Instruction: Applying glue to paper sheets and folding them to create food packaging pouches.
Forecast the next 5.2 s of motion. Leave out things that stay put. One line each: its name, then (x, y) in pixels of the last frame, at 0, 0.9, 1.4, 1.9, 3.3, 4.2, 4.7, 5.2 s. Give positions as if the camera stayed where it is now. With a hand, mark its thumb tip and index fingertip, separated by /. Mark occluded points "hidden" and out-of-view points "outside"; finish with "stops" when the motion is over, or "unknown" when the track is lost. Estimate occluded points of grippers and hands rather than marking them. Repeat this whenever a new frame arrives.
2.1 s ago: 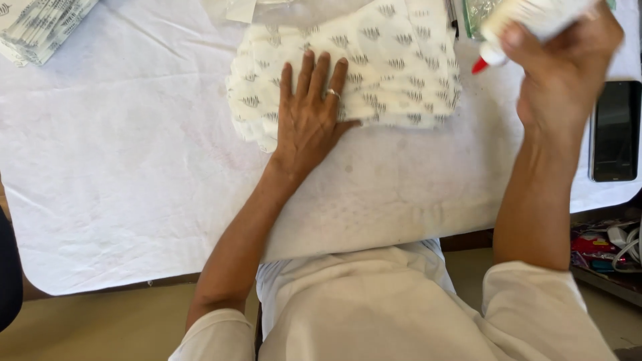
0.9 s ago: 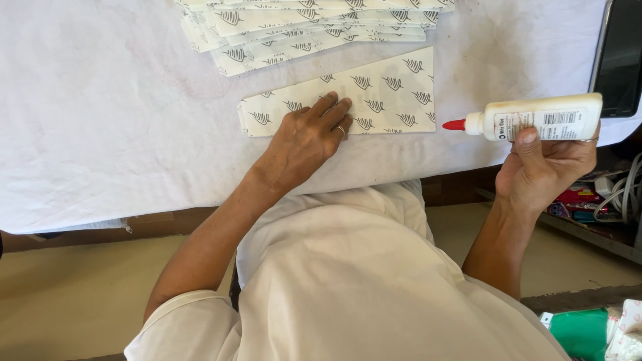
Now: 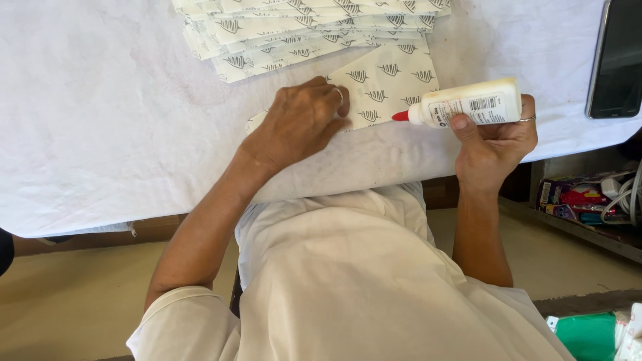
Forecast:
white glue bottle with red tip: (463, 104) (459, 98) (508, 94) (405, 106) (494, 84) stops
tapered printed paper pouch: (356, 95) (350, 98) (352, 99) (347, 99) stops
left hand: (341, 118)/(332, 115) (326, 104)/(324, 104) (324, 94)/(326, 94) (320, 85)/(317, 93) (291, 143)/(293, 140) (289, 144)/(294, 142) (288, 143)/(290, 141) (338, 166)/(333, 130)
right hand: (458, 114)/(493, 109) (447, 107)/(484, 96) (502, 98)/(535, 101) (395, 116)/(427, 107) (394, 115)/(392, 115) (396, 110)/(399, 114) (396, 112)/(397, 114) (385, 135)/(382, 117)

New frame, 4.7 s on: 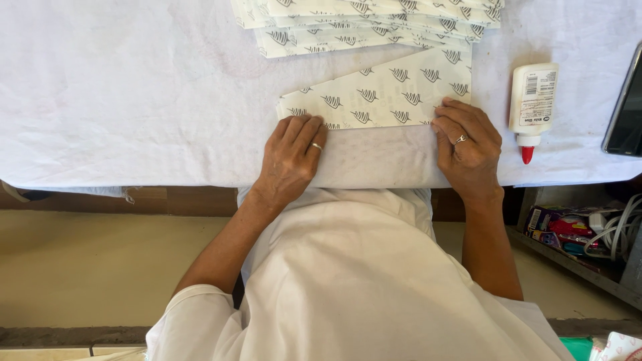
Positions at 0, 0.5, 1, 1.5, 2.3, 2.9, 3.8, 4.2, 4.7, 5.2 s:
white glue bottle with red tip: (532, 104) (532, 104) (532, 104) (532, 104) (532, 104) (532, 104) (565, 111) (470, 123) (567, 114) (470, 117)
tapered printed paper pouch: (383, 95) (383, 94) (381, 92) (380, 92) (385, 98) (145, 27) (171, 54) stops
tapered printed paper pouch: hidden hidden hidden hidden hidden outside (400, 98) (394, 108) (399, 108) (392, 106)
left hand: (323, 130)/(323, 128) (366, 160)/(368, 124) (361, 151)/(366, 123) (378, 97)/(364, 63) (379, 181)/(373, 111) (142, 80)/(137, 69) (355, 130)/(351, 126) (345, 115)/(339, 119) (344, 111)/(339, 116) (343, 105)/(338, 111)
right hand: (433, 115)/(434, 118) (418, 137)/(418, 118) (381, 111)/(399, 62) (401, 113)/(432, 47) (432, 141)/(484, 87) (438, 30)/(422, 25) (541, 118)/(569, 105) (455, 134)/(490, 122) (553, 116)/(591, 109) (456, 126)/(487, 109)

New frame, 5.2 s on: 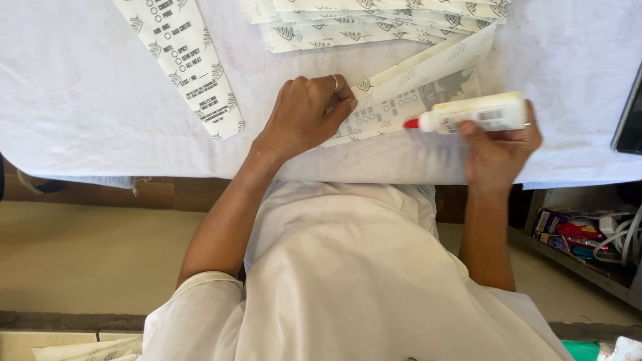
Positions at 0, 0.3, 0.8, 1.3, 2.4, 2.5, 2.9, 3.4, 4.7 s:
white glue bottle with red tip: (473, 114) (387, 129) (473, 95) (543, 110) stops
tapered printed paper pouch: (396, 102) (389, 99) (389, 98) (389, 102) (387, 97) (386, 98) (381, 101) (386, 99) (166, 39)
left hand: (348, 101)/(343, 107) (344, 96)/(341, 106) (352, 118)/(345, 128) (346, 128)/(337, 140) (350, 147)/(351, 133) (347, 150)/(349, 133) (354, 139)/(324, 158) (368, 148)/(312, 81) (281, 83)/(276, 58)
right hand: (460, 123)/(492, 107) (377, 138)/(403, 125) (470, 104)/(493, 88) (485, 110)/(478, 114) (382, 127)/(378, 113) (372, 124)/(376, 90) (403, 126)/(423, 54) (402, 130)/(451, 45) (526, 113)/(580, 89)

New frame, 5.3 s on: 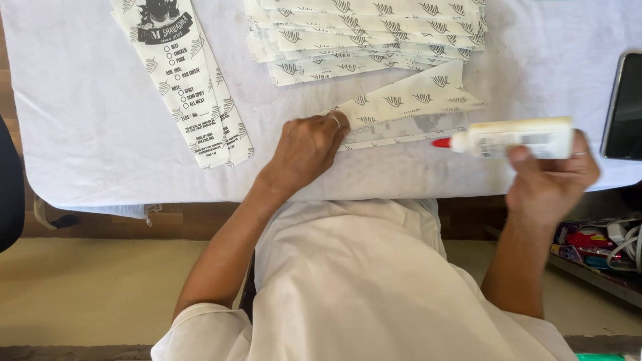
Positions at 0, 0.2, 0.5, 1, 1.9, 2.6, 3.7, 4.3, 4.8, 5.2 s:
white glue bottle with red tip: (512, 139) (453, 134) (497, 128) (534, 132) (344, 143) (520, 117) (524, 132) stops
tapered printed paper pouch: (391, 115) (388, 116) (387, 116) (388, 117) (378, 113) (382, 114) (383, 117) (378, 117) (387, 119) (376, 166)
tapered printed paper pouch: hidden hidden hidden hidden hidden hidden (360, 0) (360, 0) (360, 0) outside
left hand: (334, 122)/(334, 129) (339, 121)/(330, 126) (338, 121)/(330, 125) (338, 120)/(331, 122) (335, 111)/(335, 113) (340, 141)/(340, 148) (319, 158)/(320, 150) (362, 158)/(312, 99) (397, 190)/(373, 117) (335, 182)/(324, 183)
right hand: (513, 146)/(540, 134) (453, 142)/(477, 127) (495, 132)/(520, 126) (536, 132)/(556, 136) (349, 153)/(368, 135) (487, 118)/(479, 118) (412, 125)/(429, 74) (403, 137)/(429, 73) (430, 107)/(447, 81) (409, 16)/outside

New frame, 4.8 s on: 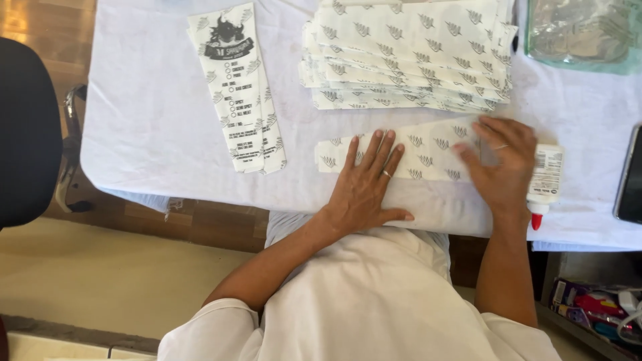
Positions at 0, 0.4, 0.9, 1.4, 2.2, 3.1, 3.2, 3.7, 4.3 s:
white glue bottle with red tip: (545, 178) (545, 178) (545, 178) (545, 178) (549, 177) (537, 168) (560, 172) (491, 166) (361, 153)
tapered printed paper pouch: (413, 151) (398, 192) (233, 77) (237, 89) stops
tapered printed paper pouch: (413, 34) (413, 32) (416, 56) (413, 134) (415, 131) (416, 135) (416, 133) (414, 135) (398, 132)
left hand: (415, 218)/(402, 147) (359, 202)/(348, 201) (225, 93)/(196, 72) (359, 146)/(354, 133) (368, 145)/(357, 158) (366, 130)/(355, 135) (365, 129)/(353, 135) (364, 126)/(355, 135) (365, 121)/(357, 129)
right hand: (454, 146)/(473, 125) (446, 66)/(452, 39) (451, 99)/(449, 85) (450, 156)/(442, 150) (550, 167)/(576, 173) (528, 166)/(569, 165) (558, 169)/(593, 177) (486, 166)/(521, 162) (362, 158)/(387, 144)

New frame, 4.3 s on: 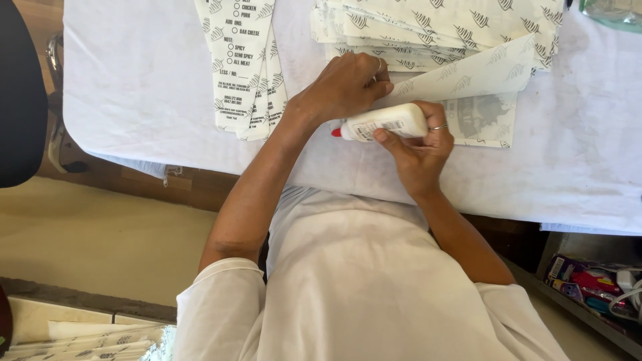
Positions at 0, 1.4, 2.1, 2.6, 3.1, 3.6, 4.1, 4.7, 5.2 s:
white glue bottle with red tip: (383, 123) (453, 130) (577, 135) (579, 144) stops
tapered printed paper pouch: (433, 100) (430, 101) (429, 108) (430, 108) (429, 113) (433, 113) (434, 115) (416, 134) (405, 154)
left hand: (387, 84)/(376, 94) (383, 86)/(376, 97) (383, 129)/(389, 124) (382, 149)/(393, 132) (371, 135)/(372, 136) (373, 156)/(383, 138) (425, 144)/(424, 96) (380, 197)/(352, 121) (353, 160)/(355, 161)
right hand: (382, 128)/(411, 113) (452, 131)/(485, 121) (583, 111)/(603, 110) (402, 156)/(413, 120) (462, 143)/(460, 141) (426, 176)/(448, 133) (416, 134)/(435, 93) (480, 130)/(518, 99) (473, 63)/(482, 26)

